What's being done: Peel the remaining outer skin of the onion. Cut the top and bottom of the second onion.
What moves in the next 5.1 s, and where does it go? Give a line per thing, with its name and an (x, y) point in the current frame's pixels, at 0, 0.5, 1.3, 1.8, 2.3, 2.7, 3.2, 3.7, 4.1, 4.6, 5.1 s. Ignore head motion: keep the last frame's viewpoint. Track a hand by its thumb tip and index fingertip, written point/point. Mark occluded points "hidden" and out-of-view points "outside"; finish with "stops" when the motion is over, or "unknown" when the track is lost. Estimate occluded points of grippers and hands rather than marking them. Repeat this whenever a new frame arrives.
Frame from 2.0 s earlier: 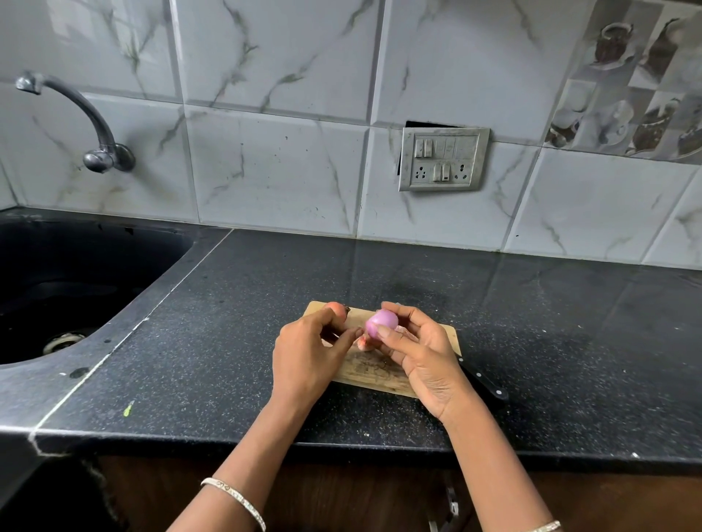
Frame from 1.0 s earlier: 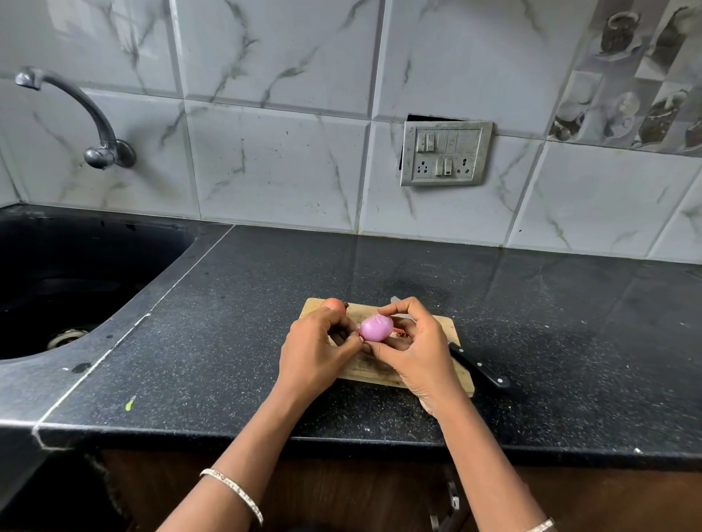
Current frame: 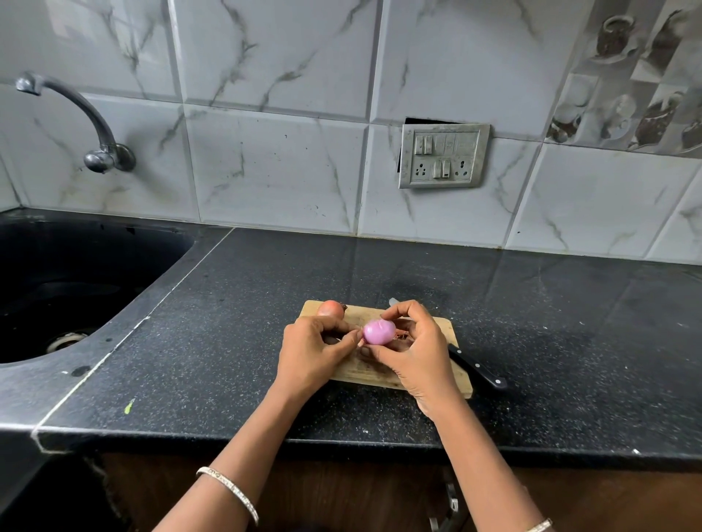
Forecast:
peeled pink onion: (380, 331) (376, 331) (383, 328) (391, 326) (381, 329) (384, 335) (314, 317) (307, 330) (310, 325) (307, 329) (305, 332)
onion with reddish-brown skin: (331, 312) (331, 312) (331, 312) (331, 312) (331, 312) (331, 312) (331, 312) (331, 312) (331, 312) (368, 305) (385, 338)
black-handled knife: (454, 353) (454, 353) (454, 353) (454, 353) (454, 353) (454, 353) (454, 353) (454, 353) (459, 342) (496, 322) (492, 366)
left hand: (361, 332)/(358, 334) (355, 333)/(346, 334) (353, 328)/(345, 332) (370, 322)/(371, 313) (389, 350)/(382, 312) (391, 354)/(388, 315) (331, 328)/(312, 297) (319, 332)/(303, 315) (342, 315)/(311, 293) (372, 318)/(359, 295) (392, 347)/(387, 322)
right hand: (365, 344)/(384, 318) (365, 348)/(381, 321) (370, 341)/(386, 319) (404, 314)/(387, 317) (394, 306)/(375, 313) (396, 310)/(377, 312) (343, 340)/(331, 344) (368, 333)/(366, 315) (455, 341)/(464, 334) (475, 332)/(471, 330) (433, 355)/(428, 322)

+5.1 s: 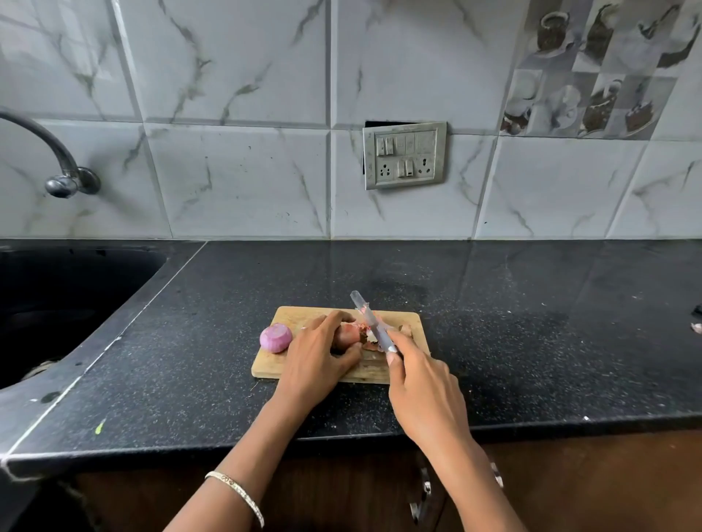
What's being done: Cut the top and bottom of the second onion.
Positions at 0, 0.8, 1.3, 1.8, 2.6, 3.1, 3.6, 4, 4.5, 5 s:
black-handled knife: (392, 350) (374, 352) (365, 341) (374, 352) (365, 343) (362, 339) (362, 344) (365, 356) (360, 357) (387, 381)
right hand: (393, 348)/(388, 317) (385, 357)/(373, 323) (377, 351)/(364, 310) (383, 355)/(373, 339) (377, 353)/(366, 309) (375, 351)/(364, 314) (375, 354)/(361, 312) (380, 368)/(366, 322) (376, 375)/(362, 326) (400, 384)/(385, 344)

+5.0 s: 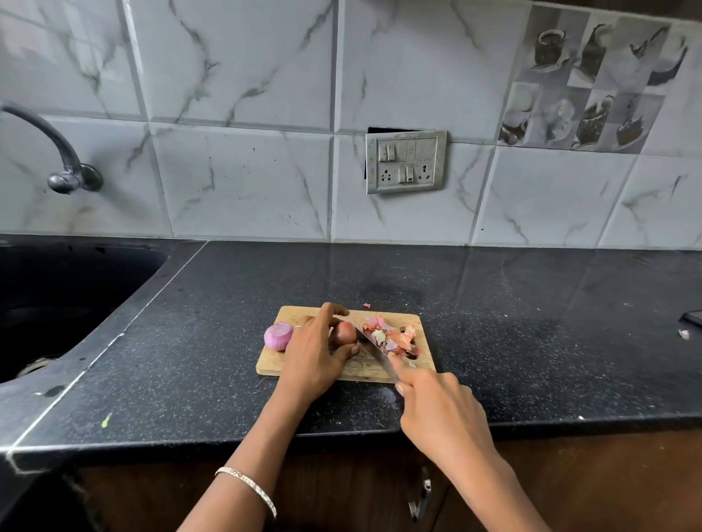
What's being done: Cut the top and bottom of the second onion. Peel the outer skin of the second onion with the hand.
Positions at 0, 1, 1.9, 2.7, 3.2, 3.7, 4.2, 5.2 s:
black-handled knife: (396, 375) (388, 346) (379, 350) (380, 354) (381, 358) (381, 358) (376, 351) (427, 339)
left hand: (357, 344)/(346, 312) (356, 342)/(351, 320) (353, 342)/(353, 325) (355, 341)/(355, 324) (356, 343)/(355, 324) (357, 344)/(355, 326) (348, 342)/(346, 324) (354, 337)/(348, 311)
right hand: (404, 381)/(388, 343) (389, 346)/(381, 331) (382, 349)/(375, 315) (386, 360)/(378, 324) (385, 366)/(378, 326) (385, 367)/(378, 324) (378, 369)/(373, 325) (378, 305)/(375, 303)

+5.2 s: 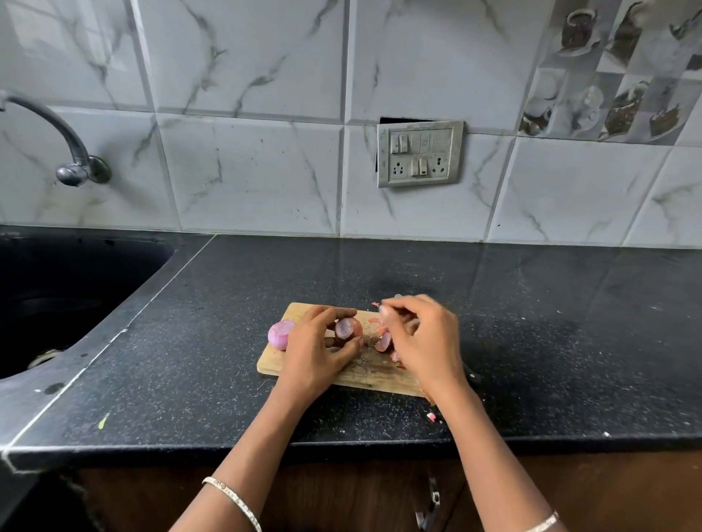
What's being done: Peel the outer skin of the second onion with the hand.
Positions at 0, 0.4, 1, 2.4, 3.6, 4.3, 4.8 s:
left hand: (361, 339)/(355, 312) (362, 338)/(351, 308) (359, 336)/(354, 306) (359, 335)/(353, 315) (354, 347)/(350, 320) (358, 348)/(349, 319) (355, 339)/(342, 316)
right hand: (386, 307)/(384, 304) (362, 314)/(358, 306) (368, 319)/(364, 305) (371, 318)/(365, 318) (360, 330)/(357, 324) (364, 330)/(359, 326) (353, 329)/(357, 327)

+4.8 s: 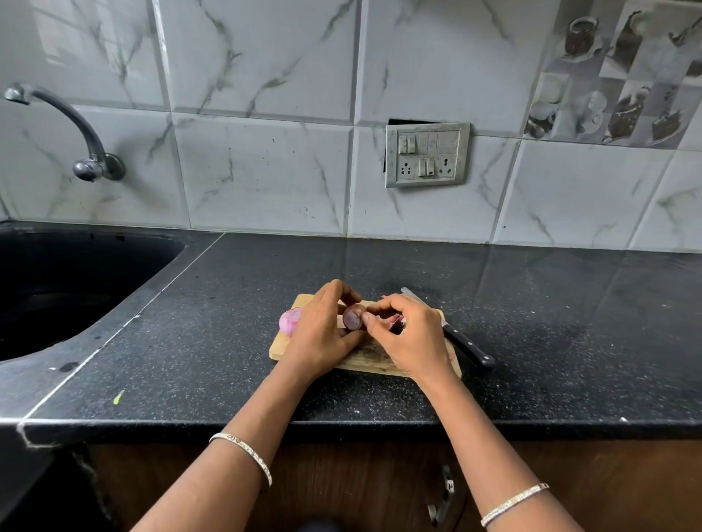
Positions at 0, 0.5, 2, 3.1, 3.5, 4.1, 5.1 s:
left hand: (367, 325)/(354, 302) (367, 325)/(359, 308) (361, 328)/(367, 305) (370, 335)/(371, 304) (361, 329)/(363, 300) (353, 334)/(366, 307) (357, 334)/(364, 309)
right hand: (365, 314)/(369, 313) (371, 316)/(373, 321) (375, 315)/(373, 312) (382, 313)/(377, 309) (393, 315)/(384, 305) (365, 329)/(375, 313) (363, 322)/(375, 322)

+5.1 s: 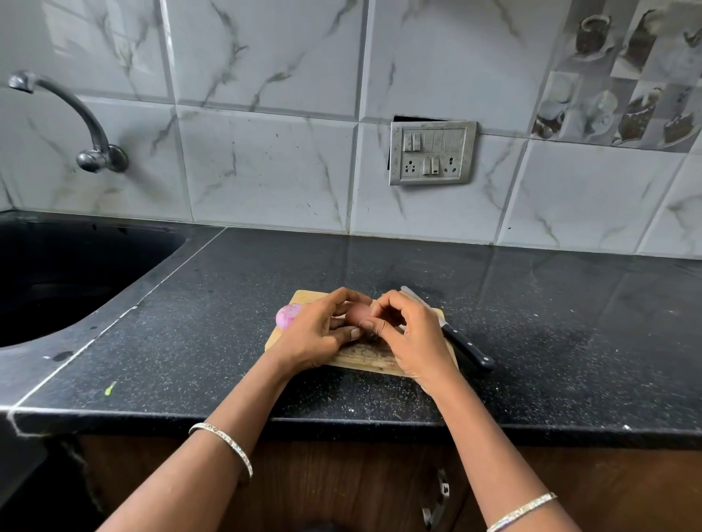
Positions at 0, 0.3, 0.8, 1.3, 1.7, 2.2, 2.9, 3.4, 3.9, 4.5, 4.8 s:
left hand: (355, 332)/(363, 306) (362, 329)/(364, 302) (367, 322)/(369, 293) (366, 335)/(370, 301) (374, 332)/(372, 295) (364, 327)/(362, 299) (354, 330)/(369, 300) (353, 335)/(369, 302) (357, 326)/(366, 300) (356, 331)/(369, 295) (358, 329)/(363, 305)
right hand: (361, 319)/(373, 319) (362, 317)/(373, 322) (360, 320)/(371, 304) (367, 317)/(376, 316) (378, 311)/(387, 312) (394, 309)/(383, 305) (359, 332)/(372, 307) (361, 329)/(375, 316) (364, 325)/(372, 320) (378, 312)/(380, 305) (362, 324)/(375, 312)

